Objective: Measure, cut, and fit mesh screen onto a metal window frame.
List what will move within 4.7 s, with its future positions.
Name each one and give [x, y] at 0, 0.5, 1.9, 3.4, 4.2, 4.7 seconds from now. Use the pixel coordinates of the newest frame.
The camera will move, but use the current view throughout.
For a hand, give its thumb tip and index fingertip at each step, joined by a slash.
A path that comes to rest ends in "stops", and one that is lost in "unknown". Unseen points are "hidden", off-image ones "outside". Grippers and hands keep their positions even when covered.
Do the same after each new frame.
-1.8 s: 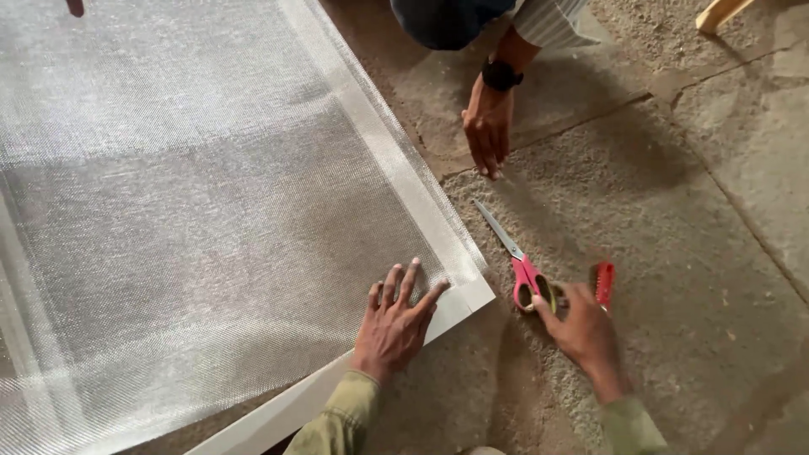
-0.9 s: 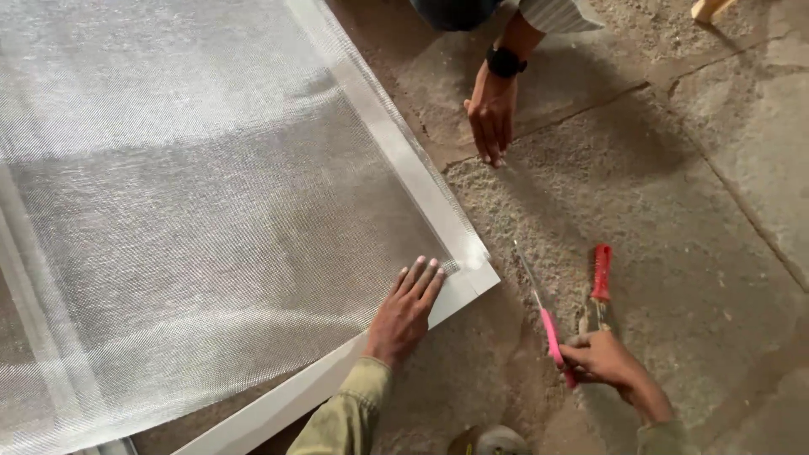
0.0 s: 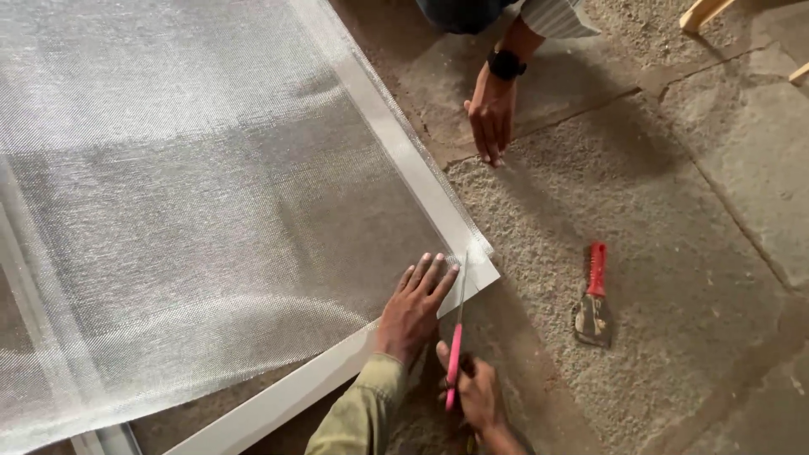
pink-handled scissors: [458, 329] [454, 311] [470, 264] [504, 143] stops
red-handled putty knife: [595, 294] [595, 294] [595, 294] [570, 183] [400, 150] [393, 149]
silver mesh screen sheet: [196, 196] [196, 196] [190, 206] [195, 217] [248, 237] [244, 253]
left hand: [427, 302]/[455, 264] [429, 295]/[448, 266] [436, 286]/[445, 257] [438, 250]/[435, 228] [424, 247]/[421, 241] [419, 242]/[419, 243]
right hand: [444, 351]/[450, 377] [441, 329]/[449, 362] [467, 281]/[462, 302] [564, 171]/[565, 172] [398, 158]/[391, 141] [395, 146]/[382, 151]

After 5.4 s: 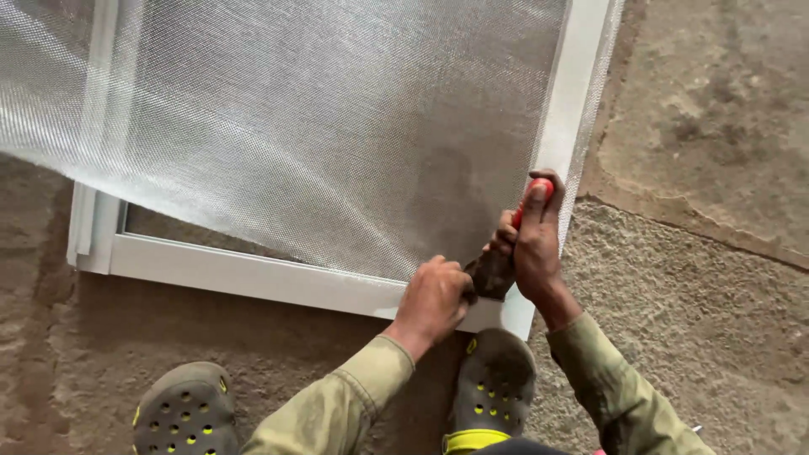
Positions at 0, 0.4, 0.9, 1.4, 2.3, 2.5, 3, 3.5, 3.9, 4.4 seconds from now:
red-handled putty knife: [508, 246] [498, 249] [519, 291] [474, 274] [481, 304] [488, 285] [438, 279] [433, 263] [437, 297] [505, 286]
silver mesh screen sheet: [297, 133] [292, 138] [293, 145] [304, 150] [299, 146] [312, 151] [335, 144] [322, 133] [292, 115] [293, 117]
left hand: [466, 296]/[466, 293] [466, 291]/[447, 252] [400, 323]/[404, 286] [397, 317]/[407, 308] [402, 317]/[401, 304] [372, 311]/[374, 304] [381, 307]/[380, 304] [395, 284]/[379, 262] [382, 296]/[404, 275] [374, 291]/[388, 273]
right hand: [536, 187]/[525, 179] [521, 187]/[507, 183] [549, 274]/[543, 248] [526, 217]/[509, 194] [522, 244]/[513, 222] [531, 220]/[521, 200] [495, 200]/[483, 178] [473, 203]/[463, 186] [466, 246]/[483, 218] [538, 210]/[530, 194]

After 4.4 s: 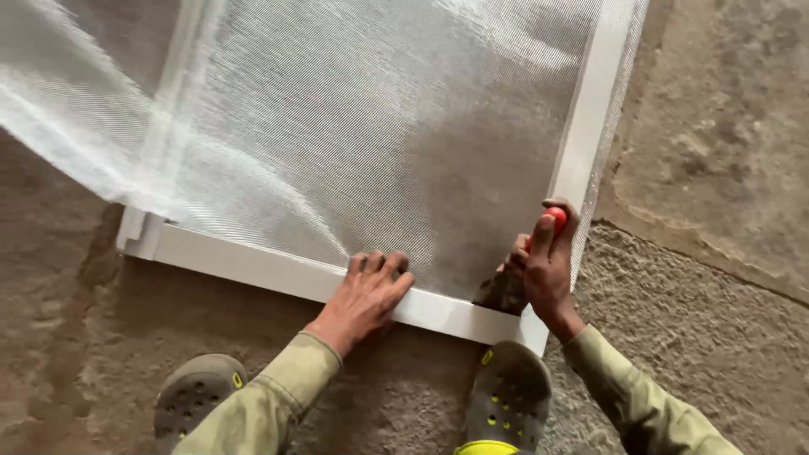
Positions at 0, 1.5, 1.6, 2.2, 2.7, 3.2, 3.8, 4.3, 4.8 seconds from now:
red-handled putty knife: [520, 265] [421, 254] [414, 250] [639, 279] [642, 329] [319, 249] [297, 254] [305, 265] [252, 232]
silver mesh screen sheet: [322, 133] [346, 127] [348, 125] [315, 87] [254, 66] [247, 116] [260, 130] [263, 121] [267, 106]
left hand: [388, 297]/[402, 279] [356, 303]/[351, 294] [361, 294]/[353, 286] [389, 299]/[405, 280] [344, 331]/[371, 277] [257, 306]/[265, 293] [246, 294]/[250, 293] [260, 331]/[258, 293] [197, 287]/[213, 277]
right hand: [545, 216]/[536, 203] [444, 202]/[445, 191] [435, 211]/[438, 197] [758, 253]/[748, 233] outside [359, 193]/[349, 190] [333, 193]/[325, 201] [328, 208]/[321, 221] [284, 177]/[280, 180]

